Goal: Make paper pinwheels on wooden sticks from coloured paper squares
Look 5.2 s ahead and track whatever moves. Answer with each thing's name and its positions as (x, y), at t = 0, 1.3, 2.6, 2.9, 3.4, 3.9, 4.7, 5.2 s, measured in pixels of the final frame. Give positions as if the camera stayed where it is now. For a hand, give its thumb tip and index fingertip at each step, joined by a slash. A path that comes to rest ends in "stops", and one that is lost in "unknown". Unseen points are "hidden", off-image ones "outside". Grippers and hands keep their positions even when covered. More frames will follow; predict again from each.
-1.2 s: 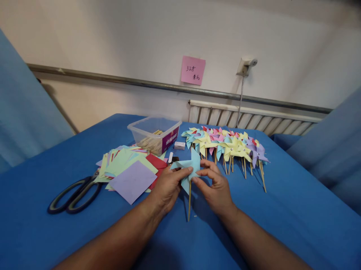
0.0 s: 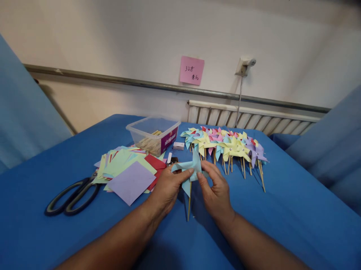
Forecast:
light blue paper pinwheel on a wooden stick: (191, 171) (189, 168) (191, 173) (191, 173) (191, 173) (193, 179) (196, 160) (193, 161)
left hand: (195, 169)/(193, 165) (192, 166)/(189, 160) (196, 170)/(192, 169) (196, 170)/(191, 170) (197, 171)/(193, 169) (201, 176)/(199, 171) (188, 162)/(189, 168) (188, 162)/(190, 166)
right hand: (201, 175)/(198, 163) (203, 175)/(199, 164) (202, 173)/(201, 171) (201, 174)/(199, 173) (203, 171)/(199, 170) (201, 175)/(198, 167) (191, 178)/(186, 188) (188, 181)/(184, 190)

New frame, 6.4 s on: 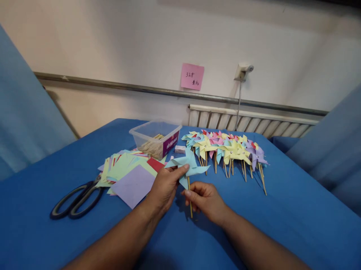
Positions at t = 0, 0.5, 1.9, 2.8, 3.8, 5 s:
light blue paper pinwheel on a wooden stick: (188, 167) (192, 158) (179, 159) (181, 158) (181, 159) (269, 157)
left hand: (190, 165)/(190, 163) (191, 168)/(189, 161) (181, 158)/(177, 163) (184, 158)/(180, 162) (184, 158)/(180, 160) (197, 172)/(194, 170)
right hand: (184, 192)/(184, 199) (186, 186)/(188, 193) (178, 195)/(184, 196) (182, 193)/(184, 194) (183, 191)/(184, 192) (277, 179)/(274, 183)

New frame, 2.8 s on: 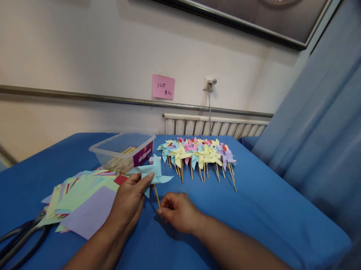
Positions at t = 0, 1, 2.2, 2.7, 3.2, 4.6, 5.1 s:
light blue paper pinwheel on a wooden stick: (153, 174) (154, 175) (238, 159) (239, 157) (238, 158) (218, 153) (214, 156)
left hand: (155, 175)/(151, 179) (156, 175)/(152, 177) (172, 186)/(170, 184) (174, 188)/(173, 187) (177, 190)/(175, 189) (178, 193)/(178, 192) (179, 197)/(178, 195)
right hand: (158, 212)/(159, 213) (159, 210)/(160, 211) (246, 178)/(245, 182) (246, 177)/(245, 181) (245, 177)/(245, 181) (227, 174)/(228, 179) (220, 176)/(223, 181)

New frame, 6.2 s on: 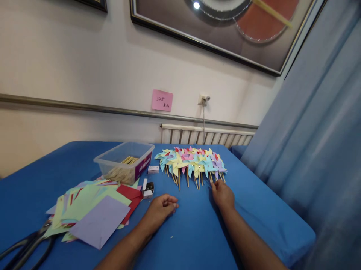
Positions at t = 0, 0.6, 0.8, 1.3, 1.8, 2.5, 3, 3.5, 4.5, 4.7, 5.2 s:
purple paper square: (102, 221) (102, 221) (102, 221) (102, 221) (102, 221) (98, 207) (164, 178) (168, 189) (172, 189) (172, 189) (168, 189)
left hand: (177, 205)/(177, 203) (177, 206)/(178, 204) (178, 206)/(178, 204) (177, 210)/(178, 208) (143, 219)/(143, 207) (99, 210)/(96, 213) (161, 177)/(157, 174) (164, 181)/(162, 184) (157, 177)/(170, 180) (169, 185)/(170, 184) (166, 184)/(163, 189)
right hand: (213, 183)/(215, 187) (214, 183)/(215, 188) (213, 183)/(215, 188) (186, 183)/(183, 189) (172, 188)/(170, 197) (168, 193)/(169, 200) (186, 176)/(175, 190) (179, 181)/(172, 192) (185, 188)/(178, 178) (185, 186)/(180, 176) (175, 188)/(174, 189)

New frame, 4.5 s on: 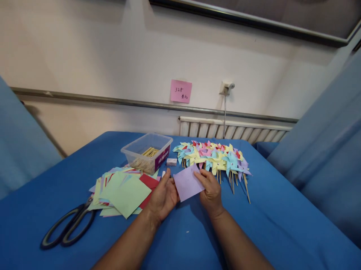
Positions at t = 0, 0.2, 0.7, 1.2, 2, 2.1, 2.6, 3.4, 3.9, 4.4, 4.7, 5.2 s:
purple paper square: (188, 183) (188, 183) (184, 181) (184, 183) (188, 181) (187, 182) (180, 179) (184, 180) (185, 181) stops
left hand: (174, 170)/(186, 174) (185, 180)/(186, 178) (182, 178)/(180, 181) (184, 179)/(183, 177) (187, 181)/(189, 177) (186, 181)/(188, 176) (181, 177)/(181, 172) (185, 180)/(186, 175) (189, 185)/(189, 177) (189, 185)/(189, 178) (190, 185)/(189, 180) (191, 186)/(191, 181)
right hand: (201, 183)/(194, 173) (201, 182)/(197, 171) (191, 183)/(190, 182) (194, 179)/(190, 181) (197, 177)/(198, 179) (195, 178)/(197, 181) (196, 185)/(196, 173) (191, 185)/(191, 189) (191, 186)/(192, 190) stops

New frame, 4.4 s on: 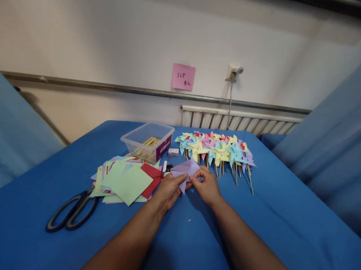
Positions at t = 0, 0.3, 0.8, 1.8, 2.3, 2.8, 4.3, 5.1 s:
purple paper square: (186, 173) (186, 173) (186, 174) (192, 185) (193, 173) (189, 176) (184, 174) (186, 175)
left hand: (190, 175)/(190, 169) (190, 176)/(190, 170) (192, 177)/(192, 171) (191, 185)/(191, 176) (192, 176)/(190, 175) (189, 176)/(184, 178) (189, 175)/(183, 178) (191, 177)/(185, 180)
right hand: (191, 177)/(193, 182) (191, 178)/(193, 182) (190, 177)/(193, 183) (191, 181)/(193, 172) (196, 171)/(199, 167) (192, 175)/(195, 167) (191, 180)/(193, 183) (193, 181)/(195, 184)

